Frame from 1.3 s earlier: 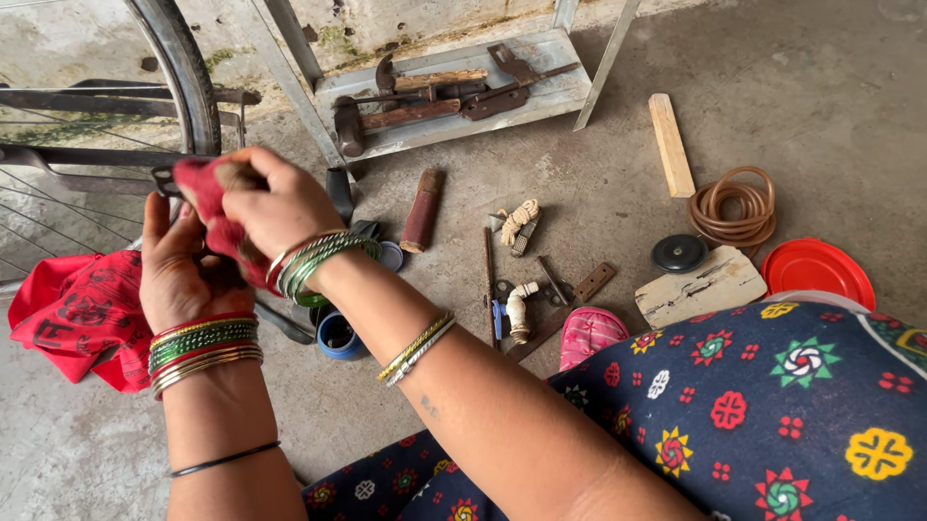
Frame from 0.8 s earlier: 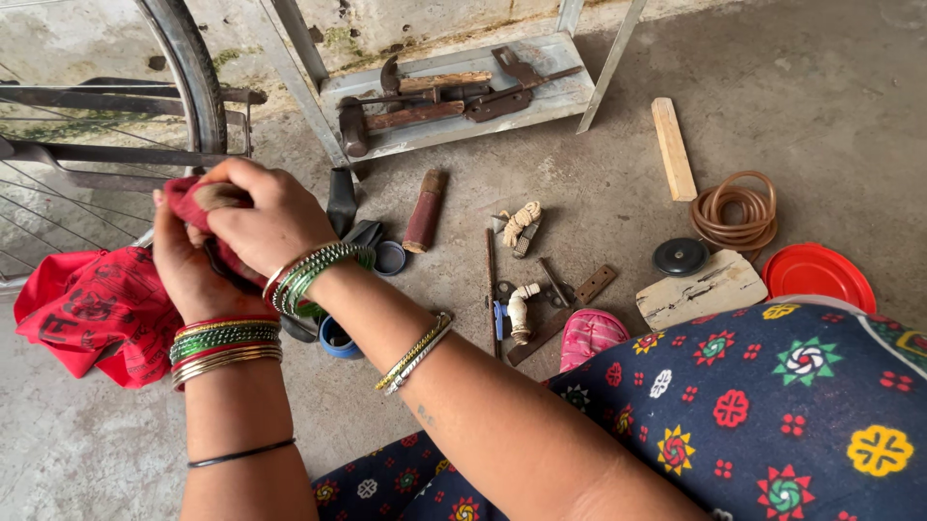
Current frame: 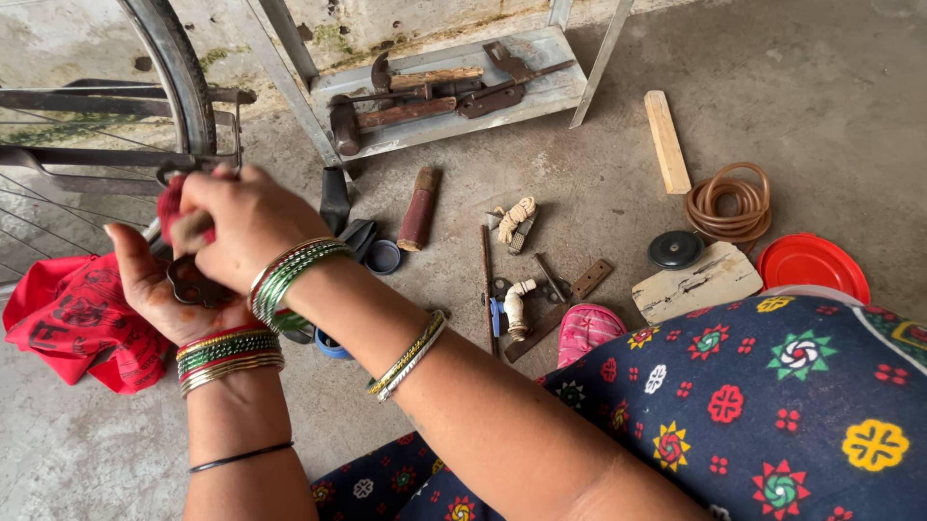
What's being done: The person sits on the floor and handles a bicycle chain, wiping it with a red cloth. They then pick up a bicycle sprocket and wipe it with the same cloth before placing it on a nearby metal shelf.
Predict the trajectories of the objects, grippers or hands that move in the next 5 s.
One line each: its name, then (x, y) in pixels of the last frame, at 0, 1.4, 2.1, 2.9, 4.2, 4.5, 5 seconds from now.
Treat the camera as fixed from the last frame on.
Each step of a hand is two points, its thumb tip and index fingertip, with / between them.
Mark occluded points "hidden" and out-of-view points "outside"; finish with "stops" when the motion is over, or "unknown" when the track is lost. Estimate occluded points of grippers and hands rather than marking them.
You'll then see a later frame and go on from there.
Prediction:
red wiping cloth: (183, 214) (173, 274) (160, 252) (170, 204) (168, 215) (182, 248) (177, 189)
flat multi-hole bicycle spanner: (185, 239) (209, 240) (203, 254) (218, 246) (212, 244) (217, 230) (208, 248)
left hand: (100, 229)/(182, 185) (85, 253)/(180, 196) (70, 262)/(188, 206) (85, 261)/(198, 203) (62, 255)/(193, 184) (75, 257)/(197, 184) (54, 258)/(185, 187)
right hand: (201, 247)/(193, 211) (188, 285)/(184, 252) (177, 255)/(178, 237) (202, 230)/(220, 216) (199, 234)/(203, 203) (212, 270)/(215, 226) (211, 224)/(209, 184)

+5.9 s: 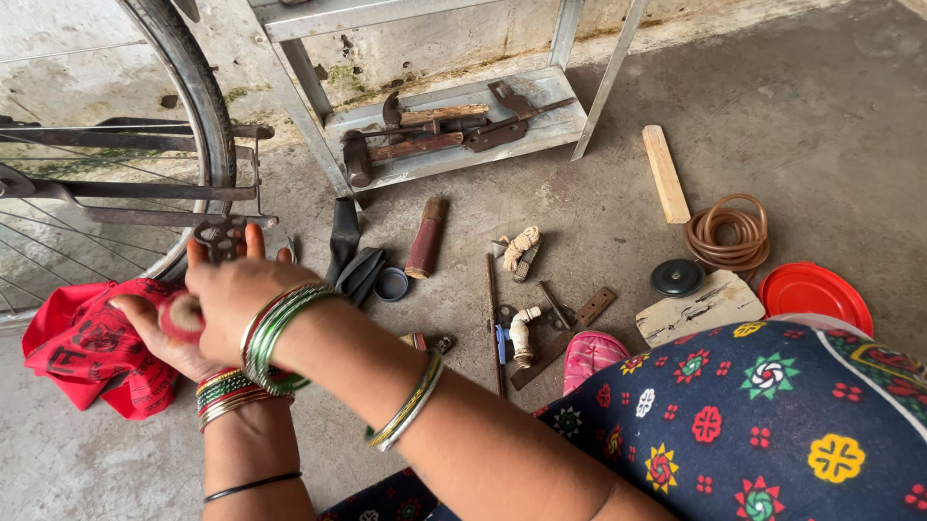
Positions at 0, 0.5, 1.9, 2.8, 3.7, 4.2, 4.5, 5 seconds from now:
red wiping cloth: (183, 314) (181, 313) (174, 287) (206, 234) (192, 208) (190, 183) (180, 279) (183, 265)
flat multi-hole bicycle spanner: (220, 268) (227, 264) (211, 245) (208, 239) (218, 253) (228, 231) (214, 239) (223, 236)
left hand: (99, 294)/(205, 226) (93, 291)/(209, 221) (55, 258)/(181, 222) (151, 216)/(210, 210) (101, 252)/(224, 201) (95, 248)/(238, 200) (99, 248)/(200, 209) (111, 246)/(206, 204)
right hand: (200, 323)/(201, 275) (206, 325)/(211, 269) (204, 311)/(192, 271) (215, 245)/(220, 224) (213, 240)/(192, 218) (212, 224)/(197, 195) (191, 287)/(186, 261) (191, 269)/(205, 235)

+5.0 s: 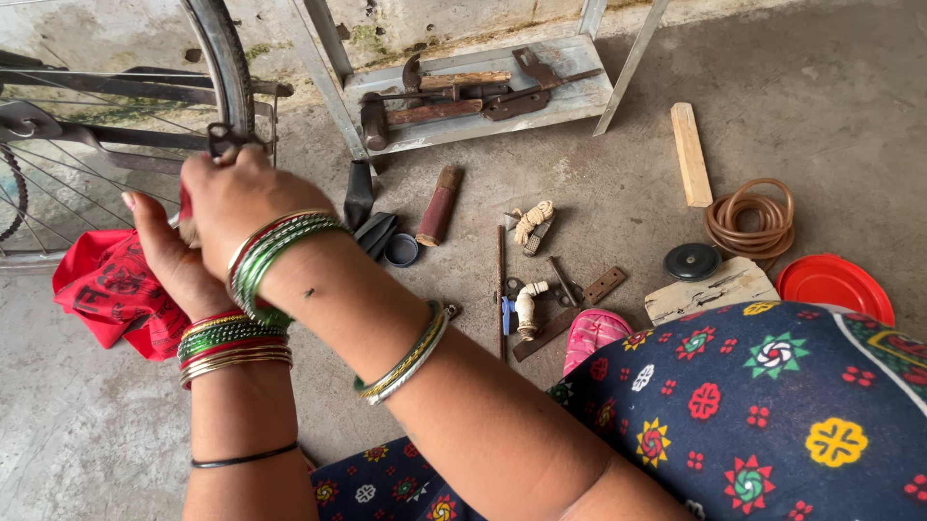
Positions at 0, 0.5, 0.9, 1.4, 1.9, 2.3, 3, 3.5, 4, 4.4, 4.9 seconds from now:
red wiping cloth: (188, 211) (207, 148) (192, 163) (182, 202) (196, 232) (213, 203) (230, 237) (317, 172) (330, 169) (348, 216) (314, 223)
flat multi-hole bicycle spanner: (229, 185) (236, 193) (233, 186) (229, 178) (238, 198) (236, 196) (242, 201) (272, 206) (296, 222) (287, 267) (286, 221)
left hand: (117, 188)/(212, 152) (124, 201)/(244, 164) (122, 211)/(236, 174) (119, 201)/(220, 160) (133, 211)/(218, 176) (120, 205)/(233, 177) (129, 225)/(242, 184) (259, 208)/(259, 181) (295, 217)/(289, 188) (284, 251)/(289, 224) (286, 231)/(278, 207)
right hand: (195, 216)/(211, 183) (212, 182)/(220, 131) (212, 179)/(218, 156) (191, 215)/(199, 175) (197, 237)/(211, 209) (218, 228)/(227, 195) (241, 255)/(243, 241) (319, 152)/(298, 118) (299, 173)/(316, 127) (311, 220)/(317, 201) (308, 163)/(309, 176)

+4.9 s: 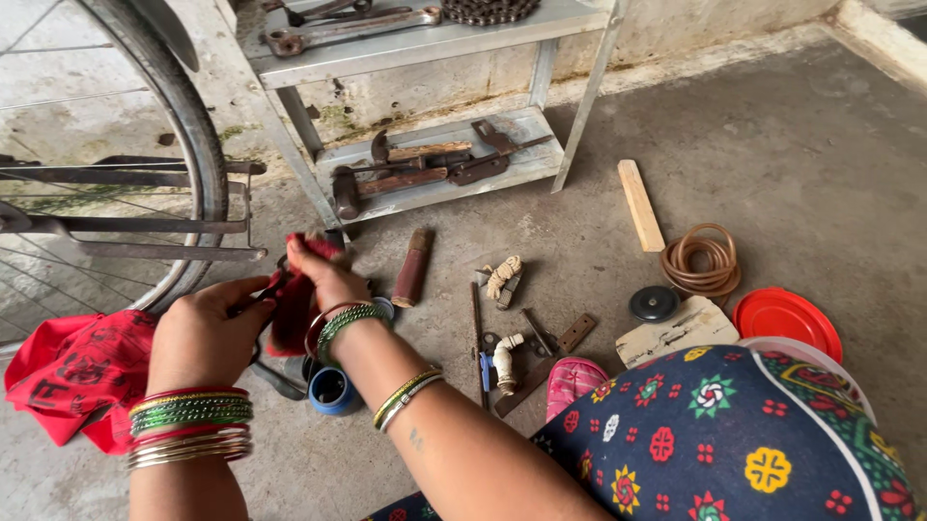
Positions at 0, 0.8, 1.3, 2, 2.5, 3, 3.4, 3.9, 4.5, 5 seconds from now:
red wiping cloth: (297, 297) (313, 313) (304, 298) (325, 252) (298, 261) (268, 314) (237, 270) (225, 305) (296, 317) (346, 301)
flat multi-hole bicycle spanner: (269, 297) (226, 313) (223, 302) (216, 286) (265, 245) (237, 246) (238, 229) (245, 257) (243, 273) (223, 285)
left hand: (269, 307)/(262, 283) (172, 285)/(168, 303) (117, 294)/(169, 287) (104, 336)/(169, 299) (176, 271)/(227, 250) (120, 288)/(200, 233) (130, 284)/(193, 230) (78, 310)/(185, 228) (196, 284)/(221, 265) (195, 284)/(212, 271)
right hand: (290, 242)/(291, 252) (260, 292)/(285, 309) (264, 260)/(270, 270) (352, 184)/(313, 209) (299, 201)/(275, 232) (244, 327)/(263, 295) (207, 296)/(240, 253) (195, 324)/(235, 289) (269, 258)/(274, 269) (290, 260)/(324, 254)

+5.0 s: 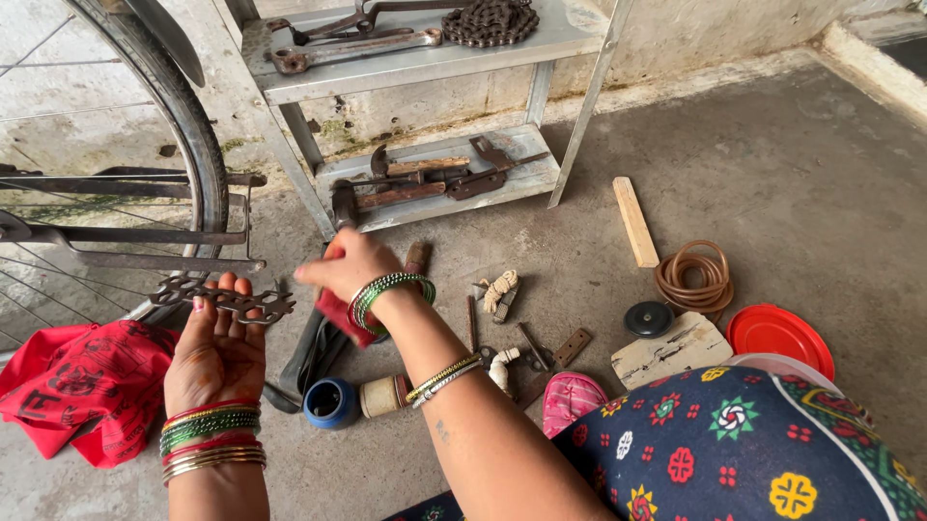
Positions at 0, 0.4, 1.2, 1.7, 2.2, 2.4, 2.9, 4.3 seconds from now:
red wiping cloth: (345, 314) (335, 333) (309, 323) (309, 330) (304, 315) (313, 324) (279, 279) (274, 279)
flat multi-hole bicycle spanner: (222, 298) (226, 288) (223, 283) (218, 278) (225, 282) (246, 285) (277, 302) (289, 315)
left hand: (194, 297)/(211, 284) (218, 297)/(227, 280) (212, 290)/(223, 272) (211, 286)/(224, 266) (211, 289)/(228, 270) (236, 291)/(247, 272) (273, 309)/(291, 286) (287, 306)/(299, 293)
right hand: (290, 273)/(323, 267) (283, 345)/(297, 324) (265, 320)/(268, 311) (272, 329)/(271, 318) (270, 330)/(267, 317) (284, 326)/(282, 319) (245, 274)/(250, 261) (248, 278)/(254, 264)

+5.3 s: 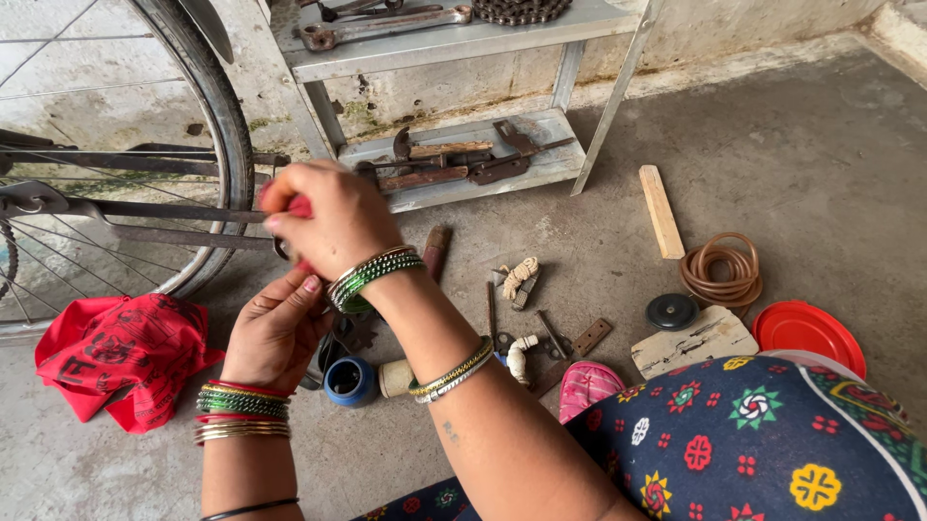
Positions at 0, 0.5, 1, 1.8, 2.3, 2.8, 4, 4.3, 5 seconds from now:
red wiping cloth: (293, 214) (290, 244) (303, 223) (305, 259) (336, 311) (370, 321) (453, 141) (454, 109) (547, 85)
flat multi-hole bicycle spanner: (301, 272) (310, 293) (304, 271) (302, 275) (266, 249) (236, 256) (360, 55) (363, 30) outside
left hand: (305, 287)/(318, 271) (297, 281)/(317, 265) (305, 281)/(319, 269) (298, 284)/(315, 269) (267, 273)/(277, 254) (214, 259)/(226, 241) (333, 75)/(274, 32) (348, 46)/outside (536, 18)/outside
right hand: (263, 227)/(271, 217) (269, 254)/(274, 240) (284, 241)/(288, 232) (297, 258)/(292, 251) (304, 306)/(299, 291) (302, 289)/(333, 285) (438, 59)/(417, 60) (423, 37)/(423, 39) (583, 31)/(576, 23)

